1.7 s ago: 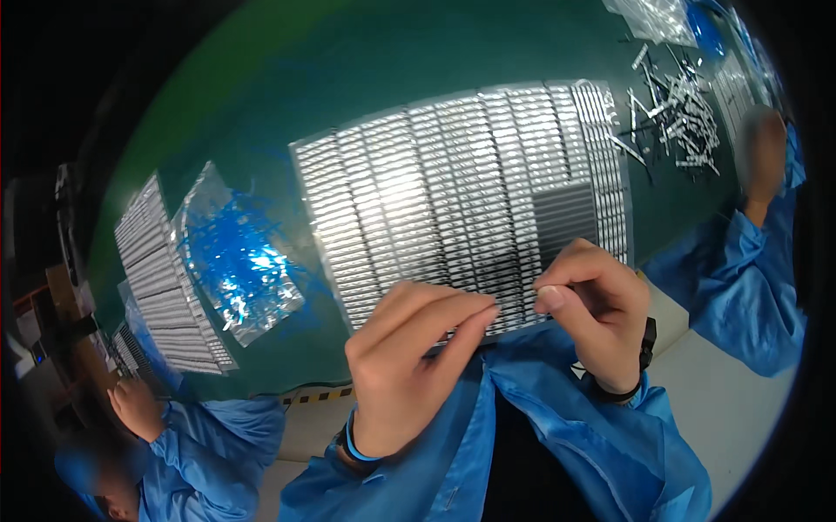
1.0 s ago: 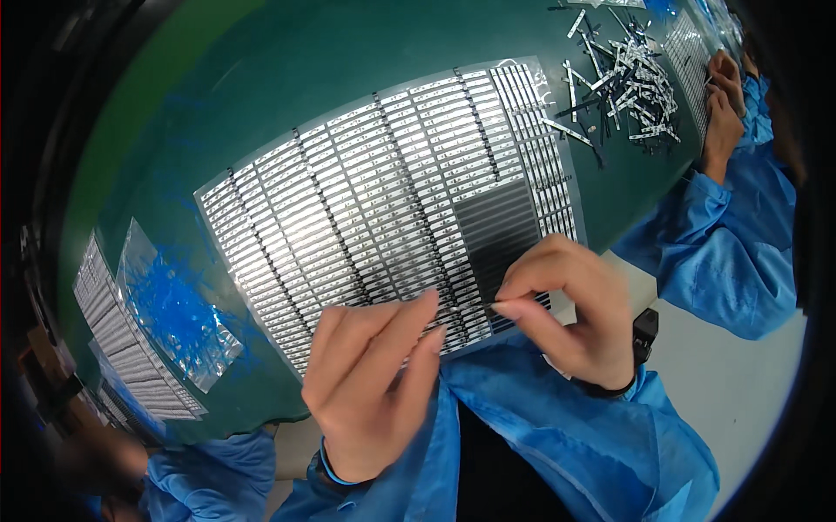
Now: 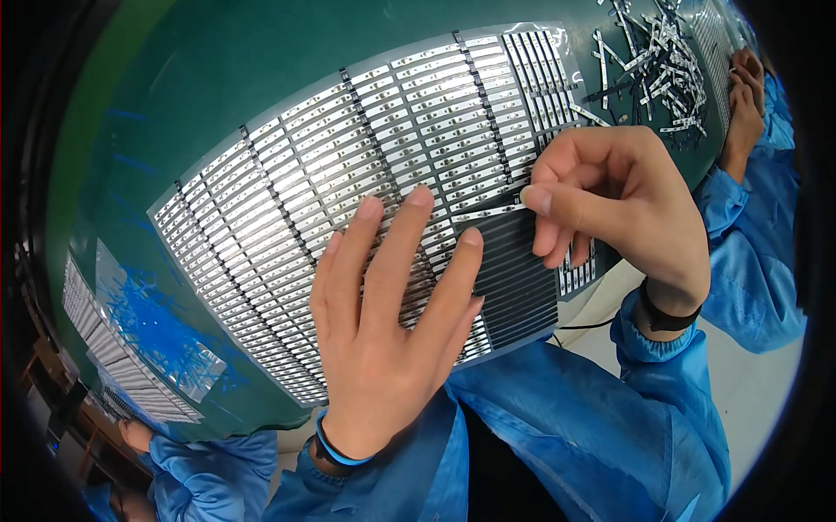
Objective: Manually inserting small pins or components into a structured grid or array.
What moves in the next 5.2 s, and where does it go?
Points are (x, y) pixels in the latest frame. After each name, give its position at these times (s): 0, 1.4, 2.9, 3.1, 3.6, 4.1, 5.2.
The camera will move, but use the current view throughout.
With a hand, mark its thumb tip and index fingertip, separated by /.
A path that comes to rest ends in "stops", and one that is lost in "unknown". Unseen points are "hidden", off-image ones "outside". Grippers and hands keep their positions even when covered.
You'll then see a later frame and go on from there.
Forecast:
left hand: (455, 306)/(470, 242) (451, 297)/(443, 223) (446, 293)/(455, 219) (446, 291)/(453, 219) (447, 292)/(452, 219) (456, 282)/(470, 211) (476, 265)/(492, 201)
right hand: (529, 195)/(534, 201) (524, 193)/(531, 197) (522, 193)/(529, 201) (526, 186)/(535, 192) (527, 190)/(533, 192) (527, 186)/(532, 189) (535, 247)/(528, 188)

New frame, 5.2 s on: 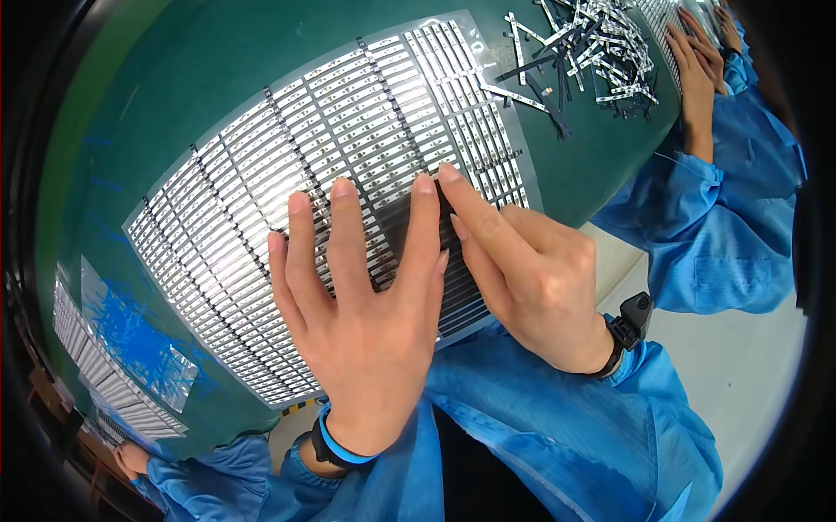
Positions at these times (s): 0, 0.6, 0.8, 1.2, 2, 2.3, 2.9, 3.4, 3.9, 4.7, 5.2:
thin white LED strip with dark back: hidden hidden hidden (556, 113) (583, 116) (594, 125) (461, 456) (431, 382) (433, 368) (441, 421) (448, 440)
left hand: (418, 257)/(420, 190) (409, 263)/(374, 209) (400, 267)/(358, 204) (405, 301)/(362, 227) (416, 330)/(415, 281) (417, 328)/(417, 288) (456, 426)/(463, 407) (411, 387)/(411, 377) (400, 374)/(397, 361) (412, 417)/(412, 413) (414, 446)/(412, 446)
right hand: (477, 234)/(453, 173) (502, 216)/(500, 168) (560, 139)/(575, 125) (581, 147)/(585, 140) (604, 156)/(612, 169) (590, 161)/(606, 176) (463, 435)/(445, 426) (460, 390)/(443, 374) (464, 360)/(456, 358) (457, 422)/(439, 422) (494, 452)/(474, 446)

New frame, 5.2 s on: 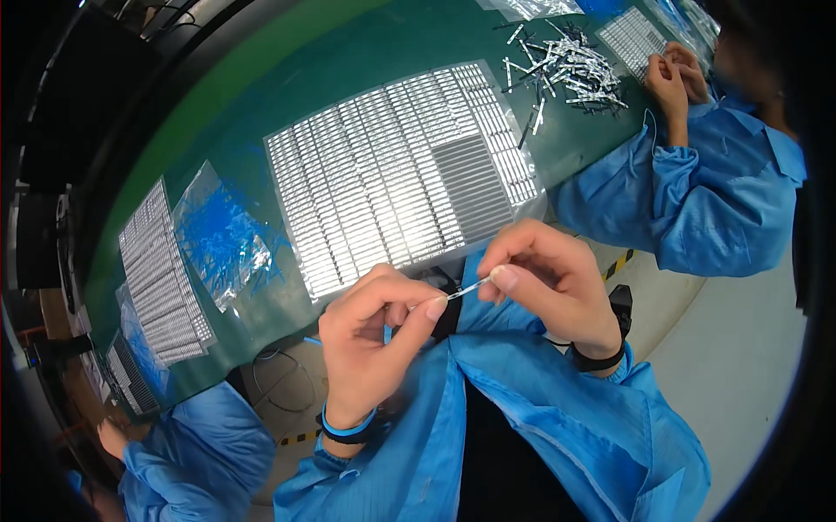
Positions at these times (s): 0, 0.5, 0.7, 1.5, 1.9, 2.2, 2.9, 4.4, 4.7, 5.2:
thin white LED strip with dark back: (466, 290) (450, 305) (445, 313) (463, 220) (460, 183) (521, 147) (480, 129) (457, 146) (455, 145) (451, 153)
left hand: (438, 308)/(437, 294) (424, 314)/(422, 305) (422, 317)/(420, 308) (438, 270)/(441, 248) (438, 220)/(439, 198) (308, 265)/(288, 221) (337, 257)/(331, 222) (438, 226)/(441, 168) (440, 223)/(439, 169) (463, 216)/(462, 164)
right hand: (502, 279)/(485, 275) (487, 303)/(474, 300) (483, 309)/(471, 306) (485, 229)/(481, 217) (488, 206)/(490, 180) (537, 151)/(541, 155) (506, 127)/(509, 134) (482, 142)/(490, 151) stops

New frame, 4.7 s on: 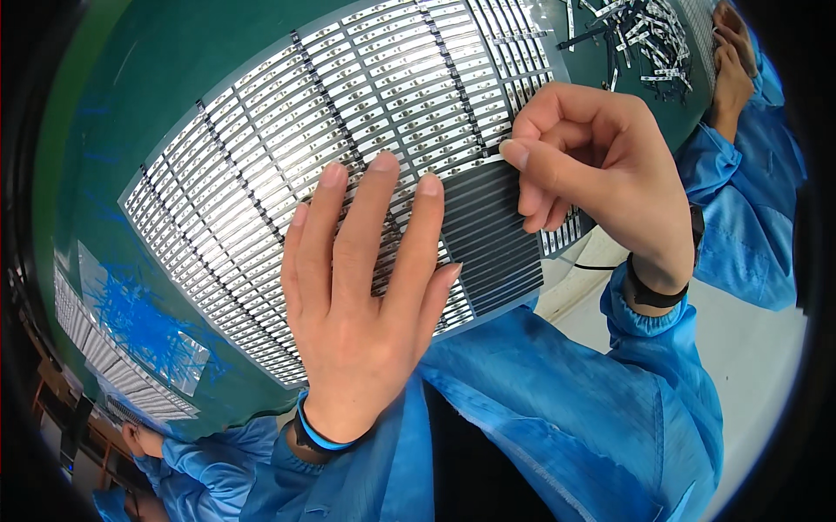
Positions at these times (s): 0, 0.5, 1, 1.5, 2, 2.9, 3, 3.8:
thin white LED strip with dark back: (470, 166) (460, 173) (463, 195) stops
thin white LED strip with dark back: hidden hidden (621, 118) (621, 118) (617, 109) (461, 363) (456, 364) (442, 353)
left hand: (431, 267)/(431, 189) (467, 253)/(472, 176) (466, 258)/(441, 185) (445, 262)/(439, 195) (415, 297)/(428, 231) (443, 402)/(448, 386) (437, 381)/(441, 364) (414, 347)/(420, 333)
right hand: (511, 150)/(516, 157) (510, 152)/(513, 156) (539, 207)/(525, 155) (525, 212)/(519, 153) (622, 141)/(633, 135) (481, 404)/(479, 360) (480, 400)/(480, 354) (478, 338)/(474, 328)

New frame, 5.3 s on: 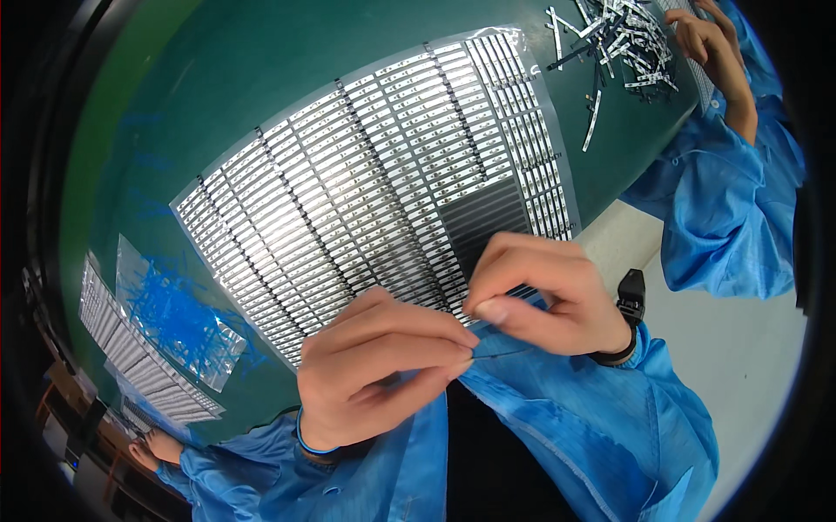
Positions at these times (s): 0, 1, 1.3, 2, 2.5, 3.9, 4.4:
thin white LED strip with dark back: (473, 328) (536, 263) (488, 224) (467, 207) (466, 207) (471, 201) (471, 201)
left hand: (450, 365)/(461, 353) (185, 361)/(174, 347) (242, 376)/(236, 354) (437, 295)/(445, 235) (437, 298)/(445, 237) (473, 255)/(479, 195) (486, 259)/(494, 196)
right hand: (482, 325)/(474, 304) (583, 251)/(578, 244) (549, 210)/(550, 212) (511, 187)/(516, 201) (511, 186)/(514, 200) (630, 105)/(612, 149) (588, 133)/(597, 132)

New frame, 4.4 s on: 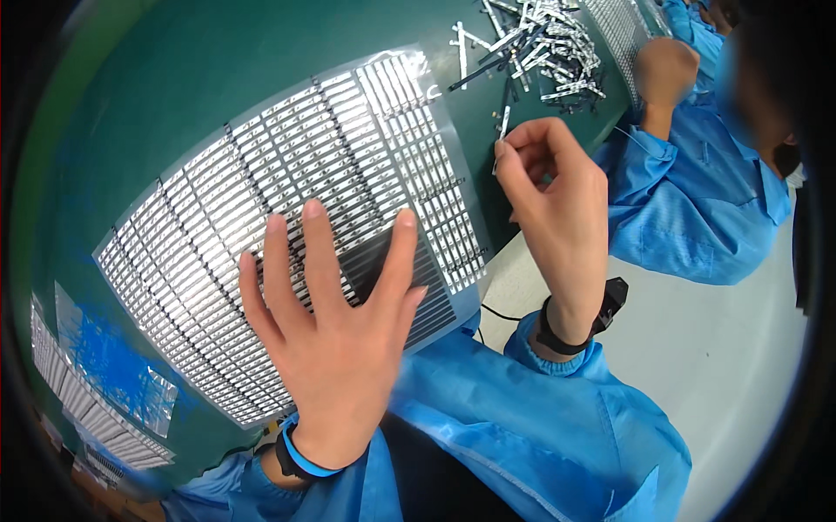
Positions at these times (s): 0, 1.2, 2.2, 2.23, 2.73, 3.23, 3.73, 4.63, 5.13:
thin white LED strip with dark back: (502, 136) (394, 307) (379, 325) (380, 325) (430, 370) (382, 354) (473, 275) (399, 248) (388, 243)
left hand: (402, 290)/(402, 226) (387, 388)/(372, 363) (339, 342)/(337, 327) (339, 342)/(337, 328) (381, 381)/(392, 366) (349, 373)/(350, 360) (268, 440)/(259, 424) (355, 348)/(355, 295) (356, 324)/(369, 269)
right hand: (506, 150)/(516, 149) (414, 313)/(394, 303) (408, 316)/(399, 314) (409, 316)/(400, 314) (391, 346)/(385, 339) (405, 344)/(404, 328) (503, 264)/(500, 252) (442, 234)/(448, 237) (428, 218)/(441, 228)

